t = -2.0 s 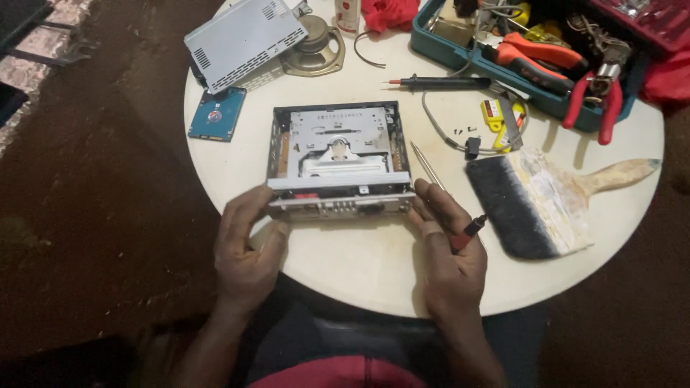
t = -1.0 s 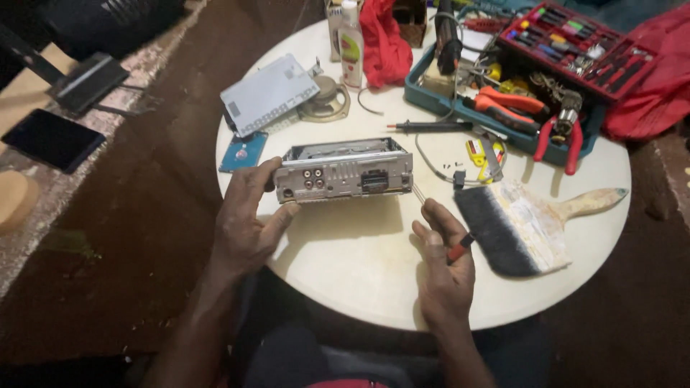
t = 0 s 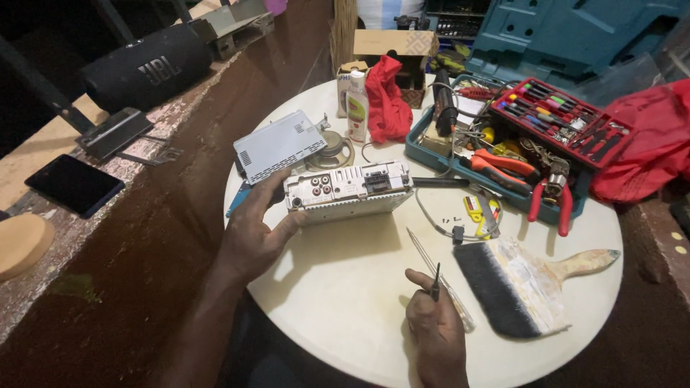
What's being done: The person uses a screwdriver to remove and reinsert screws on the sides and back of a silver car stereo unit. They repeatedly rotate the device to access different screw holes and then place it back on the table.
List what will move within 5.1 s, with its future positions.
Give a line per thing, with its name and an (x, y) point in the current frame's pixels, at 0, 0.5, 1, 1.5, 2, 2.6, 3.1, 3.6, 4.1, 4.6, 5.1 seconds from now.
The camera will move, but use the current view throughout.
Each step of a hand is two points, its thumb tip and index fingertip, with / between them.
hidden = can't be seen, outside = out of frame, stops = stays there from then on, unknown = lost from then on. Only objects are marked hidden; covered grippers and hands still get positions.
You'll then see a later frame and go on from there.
silver car stereo unit: (347, 194) (342, 194) (343, 191) (341, 191) (338, 194) (341, 203) (339, 211) (341, 216) (341, 218) (343, 217) (338, 210)
small red and black screwdriver: (436, 288) (410, 280) (414, 283) (441, 285) (406, 189) (410, 212) (416, 219) (416, 222) (415, 222) (415, 219) (410, 222)
left hand: (302, 214)/(288, 169) (322, 214)/(304, 162) (324, 207)/(311, 168) (329, 210)/(313, 164) (322, 213)/(310, 166) (329, 228)/(309, 177) (319, 234)/(308, 184) (322, 240)/(311, 191) (325, 244)/(312, 193) (327, 240)/(314, 191) (321, 232)/(308, 182)
right hand: (418, 298)/(408, 274) (412, 295)/(404, 277) (415, 300)/(405, 282) (405, 280)/(410, 270) (384, 193)/(389, 159) (391, 222)/(391, 169) (388, 241)/(402, 182) (379, 242)/(390, 183) (377, 246)/(394, 182) (374, 241)/(390, 187) (376, 244)/(400, 187)

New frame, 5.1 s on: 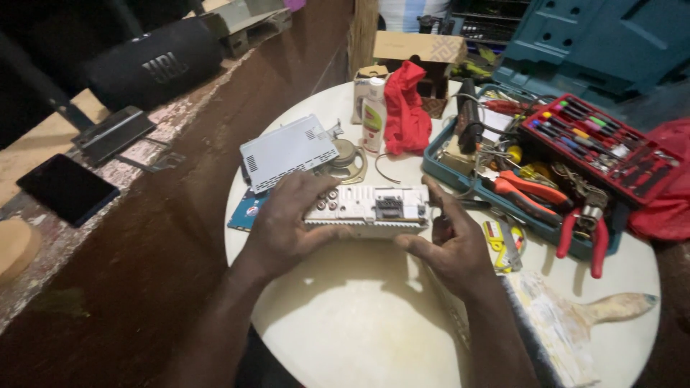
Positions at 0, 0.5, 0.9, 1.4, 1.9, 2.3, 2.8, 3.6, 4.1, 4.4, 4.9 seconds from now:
silver car stereo unit: (367, 210) (370, 211) (359, 217) (357, 224) (365, 231) (365, 231) (362, 232) (356, 213) (357, 211) (342, 219) (351, 208)
small red and black screwdriver: (441, 227) (448, 224) hidden hidden hidden hidden hidden (426, 243) stops
left hand: (349, 232)/(339, 179) (350, 220)/(348, 169) (319, 228)/(320, 175) (319, 237)/(322, 182) (370, 275)/(382, 199) (380, 270)/(397, 208) (376, 270)/(391, 209) (395, 252)/(401, 193) (368, 232)/(386, 176) (298, 239)/(308, 188) (327, 234)/(312, 197)
right hand: (403, 248)/(431, 190) (408, 240)/(428, 196) (390, 260)/(422, 195) (389, 263)/(415, 202) (379, 268)/(402, 213) (381, 269)/(404, 218) (380, 267)/(399, 216) (394, 246)/(409, 204) (397, 245)/(411, 199) (394, 247)/(399, 201) (417, 244)/(408, 205)

